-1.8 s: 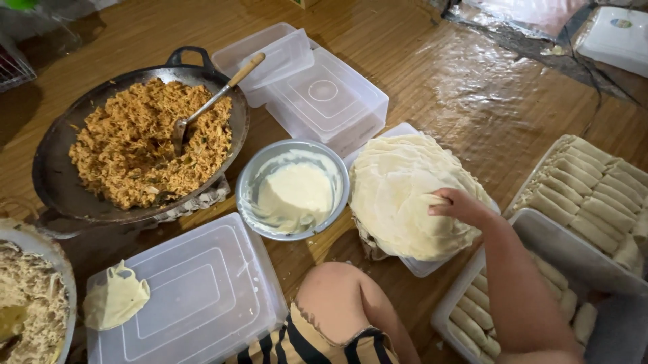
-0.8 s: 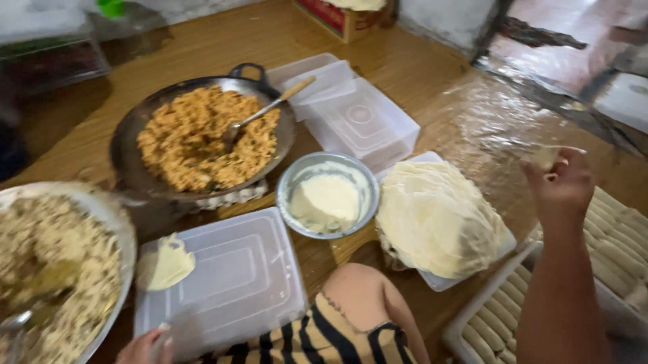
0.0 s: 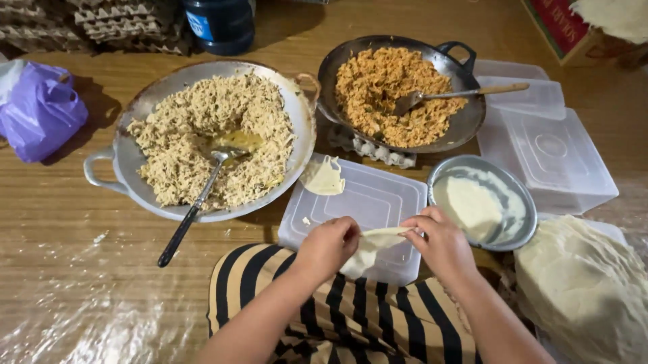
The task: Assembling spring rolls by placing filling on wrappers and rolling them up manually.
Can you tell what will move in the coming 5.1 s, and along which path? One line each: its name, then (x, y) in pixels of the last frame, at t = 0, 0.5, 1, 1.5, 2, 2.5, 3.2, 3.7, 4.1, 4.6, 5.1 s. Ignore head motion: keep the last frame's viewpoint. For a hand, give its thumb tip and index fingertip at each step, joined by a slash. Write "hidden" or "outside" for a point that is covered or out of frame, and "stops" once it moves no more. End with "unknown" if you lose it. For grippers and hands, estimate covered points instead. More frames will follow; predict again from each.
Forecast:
thin spring roll wrapper: (372, 247) (388, 260) (384, 243) (380, 203) (383, 220) (378, 215) (371, 209) (382, 203) stops
pinch of pale shredded filling: hidden hidden hidden hidden hidden hidden (305, 135) (383, 213) stops
left hand: (355, 243)/(353, 236) (366, 252)/(360, 240) (364, 209)/(366, 216) (358, 225)/(357, 227) (381, 219)/(374, 204) (374, 221)/(374, 208) (367, 219)/(366, 209) (353, 199)/(358, 196) (373, 224)/(374, 201) (373, 216)/(374, 209) (355, 211)/(356, 202)
right hand: (409, 236)/(406, 228) (409, 240)/(405, 245) (427, 217)/(423, 220) (407, 238)/(404, 239) (369, 185)/(367, 181) (287, 139)/(289, 126) (309, 131)/(306, 126) (391, 212)/(385, 207) (390, 220)/(385, 205) (401, 219)/(389, 212) (283, 168)/(280, 168)

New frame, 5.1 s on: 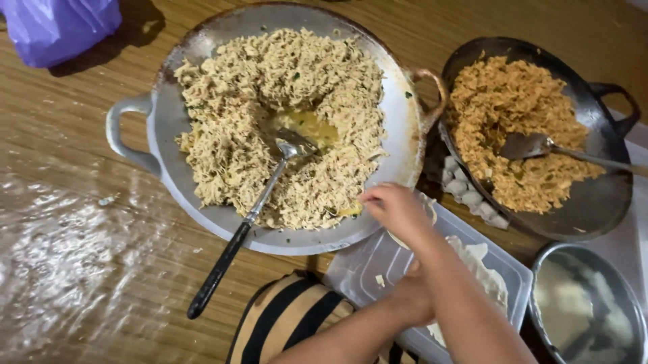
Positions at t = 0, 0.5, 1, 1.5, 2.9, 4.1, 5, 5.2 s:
thin spring roll wrapper: (474, 278) (474, 278) (474, 278) (474, 278) (474, 278) (480, 301) (479, 288) (481, 288)
small metal spoon: hidden hidden hidden (609, 344) (576, 335) (597, 327) (571, 324) (571, 324)
left hand: (449, 300)/(447, 282) (447, 296)/(460, 278) (454, 299)/(455, 290) (452, 293)/(455, 282) (449, 291)/(454, 280) (436, 337)/(434, 327) (453, 290)/(449, 286) (450, 290)/(449, 287)
right hand: (370, 208)/(364, 204) (376, 204)/(375, 200) (492, 334)/(493, 326) (529, 342)/(526, 338) (587, 350)/(572, 348) (606, 360)/(603, 355) (492, 323)/(488, 314) (467, 325)/(473, 308)

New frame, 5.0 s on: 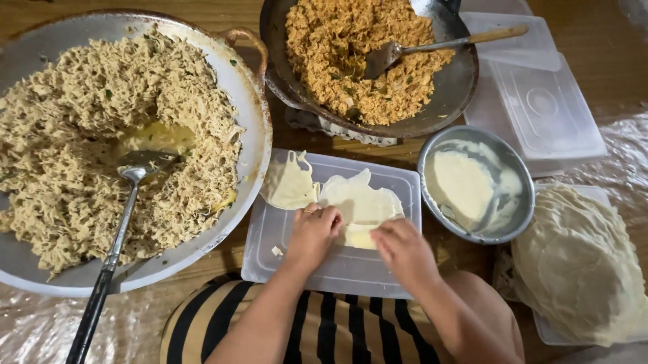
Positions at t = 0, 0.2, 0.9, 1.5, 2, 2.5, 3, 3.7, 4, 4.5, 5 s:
thin spring roll wrapper: (360, 212) (361, 212) (359, 212) (370, 210) (366, 209) (365, 207) (362, 209) (362, 203) (364, 203) (364, 198) (367, 211)
left hand: (342, 224)/(337, 222) (339, 225)/(339, 223) (329, 236)/(326, 234) (356, 242)/(352, 238) (356, 242)/(358, 221) (357, 251)/(359, 233) (372, 259)/(373, 231) (354, 218)/(348, 212) (353, 231)/(350, 216) (358, 219)/(359, 202) (355, 229)/(357, 208)
right hand: (378, 237)/(373, 232) (358, 249)/(356, 233) (351, 247)/(346, 223) (407, 249)/(403, 238) (383, 237)/(380, 236) (371, 234)/(372, 223) (384, 201)/(391, 200) (377, 224)/(378, 219) (374, 230)/(375, 220) (378, 211)/(372, 202) (384, 224)/(384, 212)

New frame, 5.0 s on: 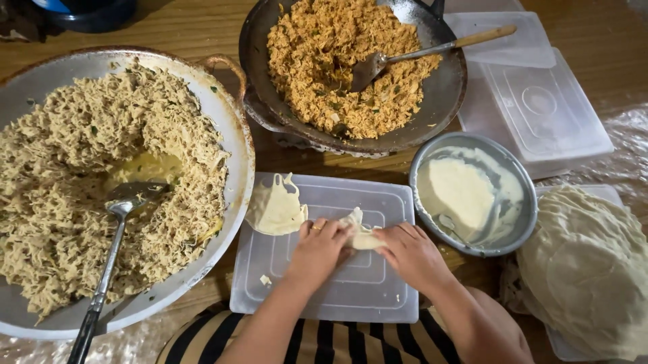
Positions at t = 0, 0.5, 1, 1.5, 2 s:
thin spring roll wrapper: (362, 235) (364, 226) (374, 216) (395, 319) (386, 299)
left hand: (351, 254)/(351, 232) (346, 232)/(349, 220) (361, 225)/(367, 203) (377, 293)/(380, 277) (384, 318)/(375, 293)
right hand: (380, 248)/(379, 235) (377, 238)/(372, 222) (380, 225)/(376, 205) (428, 258)/(421, 251) (447, 301)/(443, 292)

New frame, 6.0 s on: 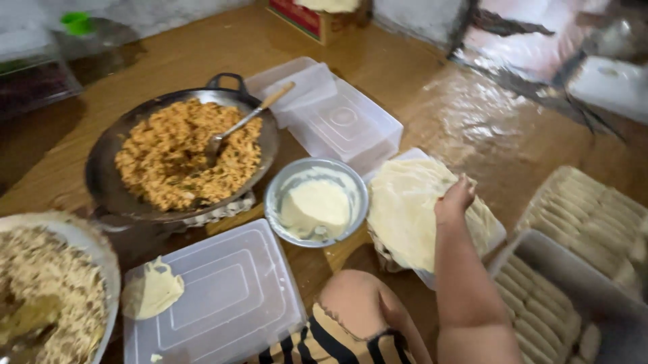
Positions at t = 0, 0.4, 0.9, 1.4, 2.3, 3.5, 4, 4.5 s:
thin spring roll wrapper: (454, 194) (315, 208) (253, 340) (224, 250) (242, 287) stops
pinch of pale shredded filling: hidden hidden hidden hidden hidden (88, 249) (230, 279) (233, 284)
left hand: (173, 363)/(169, 356) (196, 348)/(187, 331) (190, 354)/(194, 362) (175, 277)/(176, 274) (206, 300)/(201, 284) (193, 297)/(194, 286) (200, 295)/(199, 283) (228, 292)/(222, 289)
right hand: (465, 173)/(469, 180) (331, 191)/(327, 193) (256, 327)/(258, 323) (231, 242)/(232, 240) (120, 296)/(119, 291) (88, 249)/(89, 242) (229, 289)/(224, 270) (241, 285)/(234, 281)

